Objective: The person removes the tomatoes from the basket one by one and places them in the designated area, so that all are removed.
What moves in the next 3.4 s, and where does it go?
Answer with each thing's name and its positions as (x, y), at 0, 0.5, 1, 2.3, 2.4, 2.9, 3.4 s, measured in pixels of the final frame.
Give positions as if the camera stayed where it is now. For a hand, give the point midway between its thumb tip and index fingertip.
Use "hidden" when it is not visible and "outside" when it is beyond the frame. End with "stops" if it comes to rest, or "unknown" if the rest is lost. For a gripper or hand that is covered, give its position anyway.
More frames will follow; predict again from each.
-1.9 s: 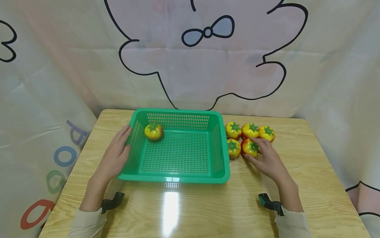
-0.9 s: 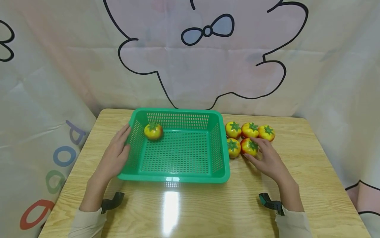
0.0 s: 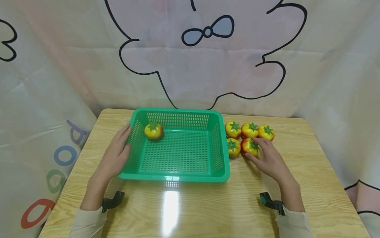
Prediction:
right hand: (253, 148) (256, 145) (254, 143) (218, 128) (215, 127) (193, 126) (171, 126)

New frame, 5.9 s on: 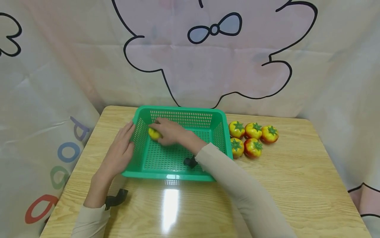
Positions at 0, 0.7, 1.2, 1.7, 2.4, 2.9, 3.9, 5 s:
yellow-red tomato with green stem: (157, 132) (158, 134) (158, 135) (162, 135) (170, 134) (184, 133) (198, 137) (240, 141)
right hand: (154, 133) (155, 135) (155, 135) (160, 135) (168, 136) (182, 135) (197, 140) (243, 144)

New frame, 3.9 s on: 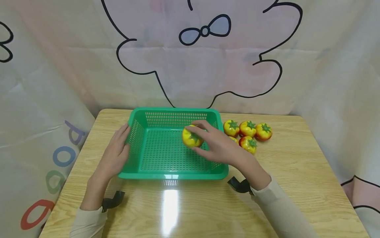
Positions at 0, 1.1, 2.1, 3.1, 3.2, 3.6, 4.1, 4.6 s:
yellow-red tomato with green stem: (193, 137) (233, 140) (255, 136) (266, 139) (268, 140) (269, 145) (267, 147) (267, 149)
right hand: (192, 140) (236, 142) (259, 137) (269, 141) (271, 141) (272, 146) (268, 149) (268, 149)

